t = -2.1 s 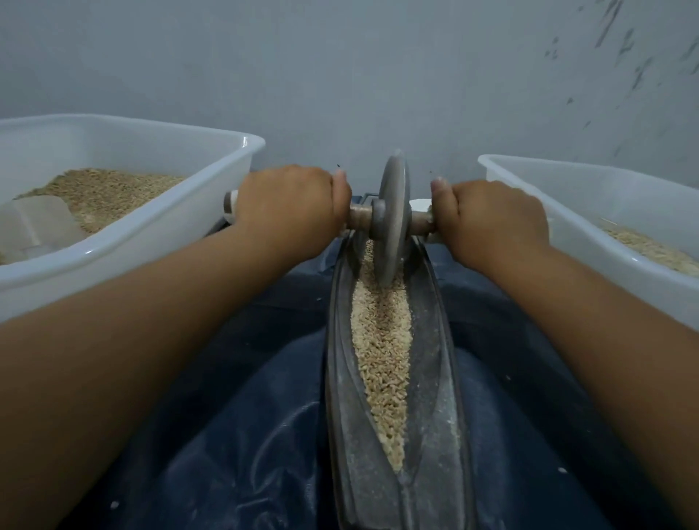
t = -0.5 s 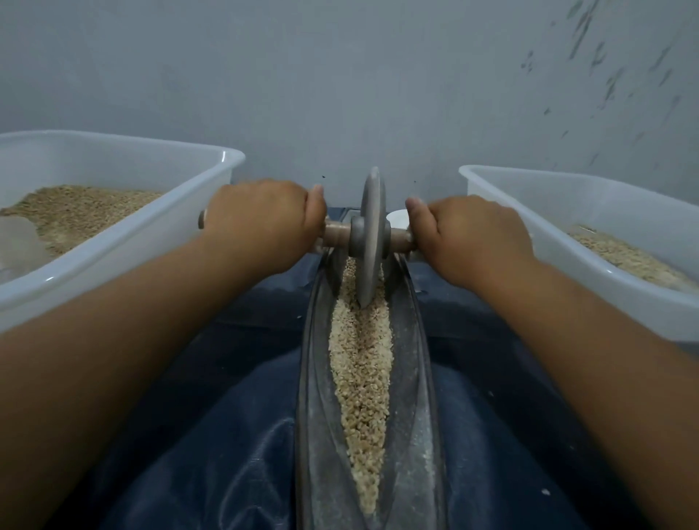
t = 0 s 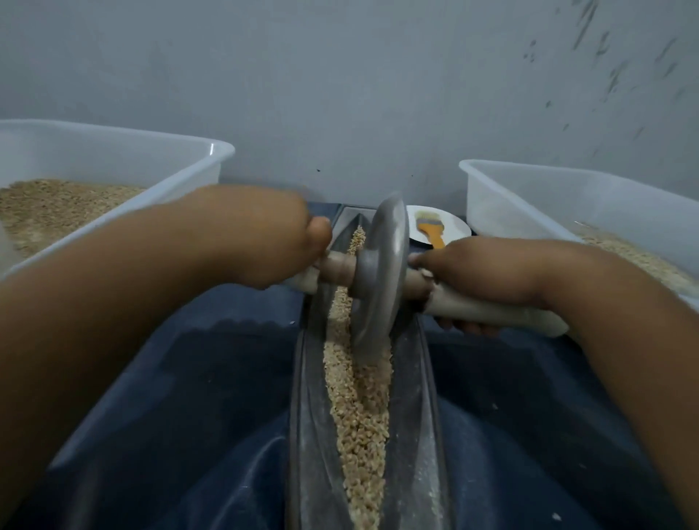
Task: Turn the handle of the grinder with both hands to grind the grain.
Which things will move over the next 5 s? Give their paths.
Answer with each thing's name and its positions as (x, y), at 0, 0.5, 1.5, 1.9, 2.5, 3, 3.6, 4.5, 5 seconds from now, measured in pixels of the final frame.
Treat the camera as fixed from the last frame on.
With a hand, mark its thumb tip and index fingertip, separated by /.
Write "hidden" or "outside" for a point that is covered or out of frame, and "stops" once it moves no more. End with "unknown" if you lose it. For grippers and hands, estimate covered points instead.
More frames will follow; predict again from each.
metal grinding wheel with wooden handle: (379, 276) (374, 283) (382, 361) (372, 245) (361, 321) (372, 277) (374, 294) (365, 237) (383, 330)
left hand: (315, 215)/(286, 241) (284, 264)/(273, 254) (275, 292)/(218, 341) (296, 215)/(308, 178) (296, 260)/(236, 324) (284, 256)/(269, 260) (314, 227)/(268, 277) (306, 208)/(310, 181) (309, 254)/(252, 314)
right hand: (405, 258)/(441, 318) (406, 250)/(438, 309) (465, 300)/(482, 368) (425, 200)/(443, 255) (431, 259)/(464, 326) (425, 230)/(450, 292) (428, 250)/(466, 315) (417, 186)/(431, 239) (455, 283)/(470, 349)

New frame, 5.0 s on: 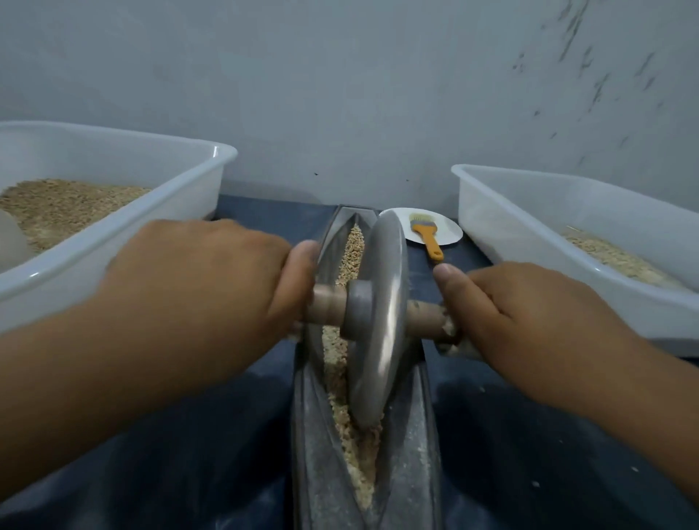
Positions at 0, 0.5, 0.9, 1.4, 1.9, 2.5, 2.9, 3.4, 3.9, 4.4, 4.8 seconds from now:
metal grinding wheel with wooden handle: (379, 314) (371, 276) (367, 242) (380, 337) (367, 230) (361, 308) (374, 305) (372, 232) (372, 327) (365, 226) (372, 300)
left hand: (312, 244)/(259, 300) (310, 210)/(274, 251) (290, 226)/(279, 226) (281, 258)/(227, 328) (312, 189)/(296, 183) (284, 254)/(230, 306) (304, 242)/(265, 280) (324, 182)/(296, 206) (290, 253)/(241, 318) (304, 196)/(302, 168) (300, 243)/(246, 256)
right hand: (444, 270)/(458, 333) (427, 233)/(455, 294) (419, 204)/(433, 255) (476, 275)/(476, 346) (432, 192)/(445, 246) (439, 252)/(481, 319) (429, 252)/(465, 322) (421, 199)/(424, 249) (440, 275)/(480, 348) (415, 185)/(429, 235) (426, 256)/(462, 319)

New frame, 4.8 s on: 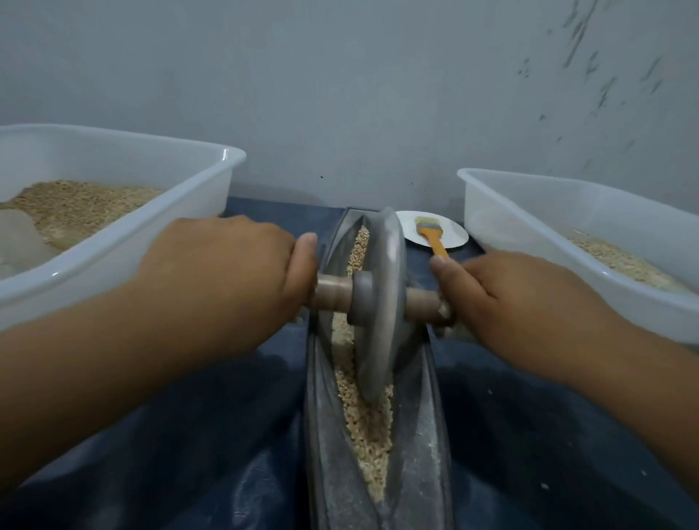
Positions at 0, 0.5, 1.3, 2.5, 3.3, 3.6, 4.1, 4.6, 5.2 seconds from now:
metal grinding wheel with wooden handle: (381, 301) (383, 291) (383, 323) (391, 326) (379, 242) (388, 308) (375, 273) (371, 265) (375, 281)
left hand: (312, 244)/(259, 256) (319, 239)/(261, 259) (296, 245)/(249, 312) (301, 252)/(254, 315) (282, 227)/(287, 208) (313, 240)/(269, 287) (309, 221)/(279, 246) (299, 243)/(297, 220) (255, 298)/(274, 253)
right hand: (435, 258)/(470, 321) (432, 244)/(469, 308) (455, 272)/(483, 334) (460, 277)/(463, 339) (429, 209)/(446, 259) (448, 270)/(484, 335) (434, 228)/(465, 287) (428, 222)/(452, 276) (439, 236)/(470, 297)

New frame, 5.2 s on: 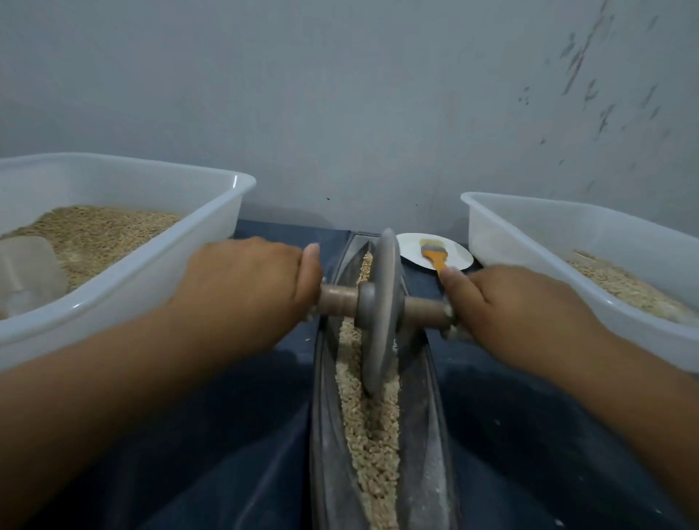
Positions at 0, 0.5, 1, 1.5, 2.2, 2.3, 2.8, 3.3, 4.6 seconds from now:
metal grinding wheel with wooden handle: (381, 308) (386, 306) (384, 329) (381, 290) (383, 257) (387, 257) (391, 367) (385, 259) (390, 375)
left hand: (263, 324)/(282, 280) (321, 247)/(291, 273) (312, 275)/(277, 309) (319, 251)/(298, 264) (324, 225)/(315, 214) (323, 228)/(318, 224) (302, 294)/(256, 355) (313, 242)/(301, 234) (290, 296)/(245, 368)
right hand: (444, 265)/(475, 325) (447, 269)/(480, 327) (458, 280)/(493, 347) (443, 252)/(462, 305) (423, 219)/(436, 268) (424, 223)/(436, 271) (470, 311)/(474, 371) (435, 226)/(443, 275) (468, 310)/(508, 388)

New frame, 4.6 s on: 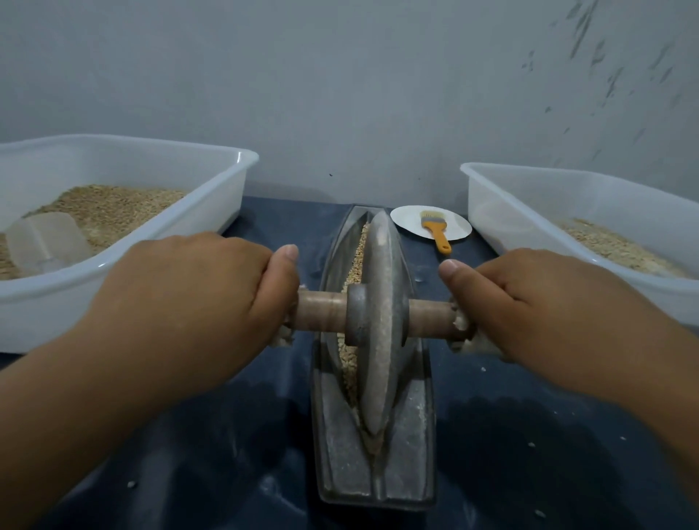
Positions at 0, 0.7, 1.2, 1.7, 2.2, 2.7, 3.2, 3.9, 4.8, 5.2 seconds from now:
metal grinding wheel with wooden handle: (380, 317) (382, 258) (374, 239) (398, 318) (379, 254) (370, 257) (392, 310) (372, 222) (376, 275) (378, 291)
left hand: (290, 248)/(254, 315) (323, 199)/(284, 235) (299, 226)/(301, 194) (305, 231)/(272, 296) (279, 241)/(294, 191) (274, 258)/(276, 237) (300, 230)/(225, 262) (296, 212)/(305, 165) (282, 264)/(294, 216) (294, 247)/(256, 279)
right hand: (448, 259)/(486, 331) (432, 224)/(455, 279) (422, 205)/(442, 248) (464, 275)/(480, 343) (433, 218)/(457, 269) (427, 216)/(453, 266) (453, 269)/(480, 341) (426, 183)/(443, 226) (442, 230)/(466, 286) (441, 242)/(471, 305)

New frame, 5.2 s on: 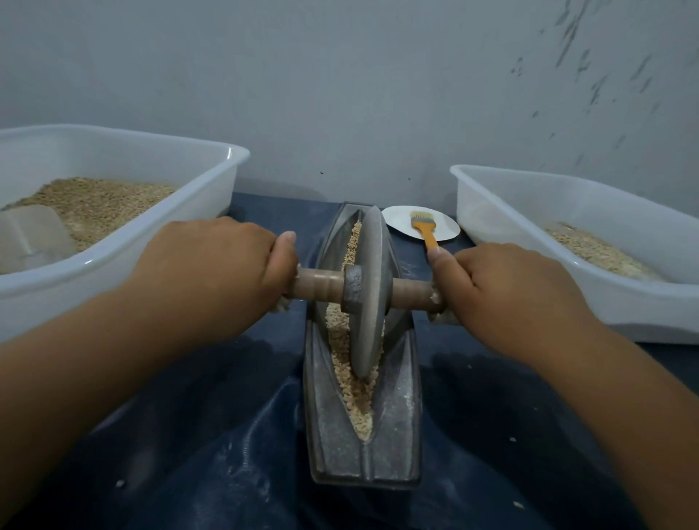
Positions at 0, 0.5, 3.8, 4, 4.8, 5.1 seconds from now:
metal grinding wheel with wooden handle: (369, 291) (377, 313) (376, 302) (375, 263) (373, 278) (369, 307)
left hand: (286, 246)/(248, 277) (279, 239)/(213, 274) (296, 251)/(255, 279) (294, 242)/(298, 206) (303, 230)/(273, 249) (295, 252)/(244, 294)
right hand: (431, 243)/(460, 306) (448, 260)/(470, 326) (425, 259)/(452, 312) (422, 226)/(440, 268) (433, 250)/(446, 272) (418, 267)/(450, 318)

